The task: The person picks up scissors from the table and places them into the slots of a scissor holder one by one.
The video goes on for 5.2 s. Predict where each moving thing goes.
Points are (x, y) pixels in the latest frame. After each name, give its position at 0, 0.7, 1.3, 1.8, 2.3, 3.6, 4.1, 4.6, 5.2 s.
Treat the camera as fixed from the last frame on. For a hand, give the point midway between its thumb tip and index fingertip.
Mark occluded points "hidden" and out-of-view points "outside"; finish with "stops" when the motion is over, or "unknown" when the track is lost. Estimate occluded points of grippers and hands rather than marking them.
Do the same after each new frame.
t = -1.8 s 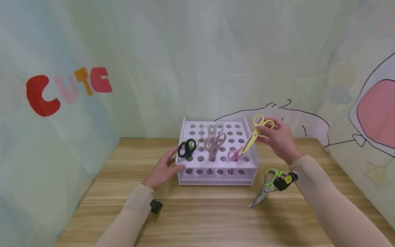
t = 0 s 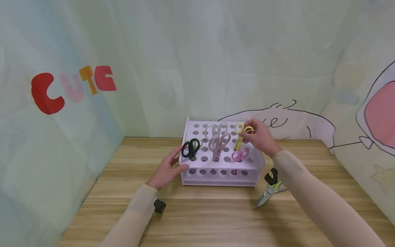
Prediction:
yellow scissors: (241, 135) (239, 142) (239, 147) stops
right hand: (234, 131) (231, 141) (231, 143) (247, 128) (278, 121) (271, 176) (271, 175) (270, 175) (269, 172)

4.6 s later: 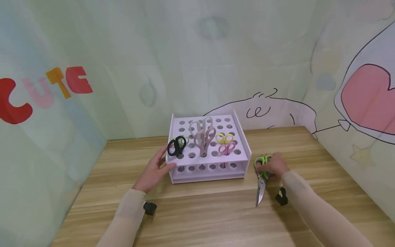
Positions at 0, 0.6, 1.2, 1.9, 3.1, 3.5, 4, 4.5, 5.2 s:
green and gray kitchen scissors: (262, 178) (263, 174) (265, 167) (272, 149) (262, 113) (249, 112) (241, 112) (230, 117) (226, 123)
right hand: (257, 165) (256, 163) (255, 159) (263, 141) (259, 106) (245, 105) (235, 106) (224, 110) (218, 118)

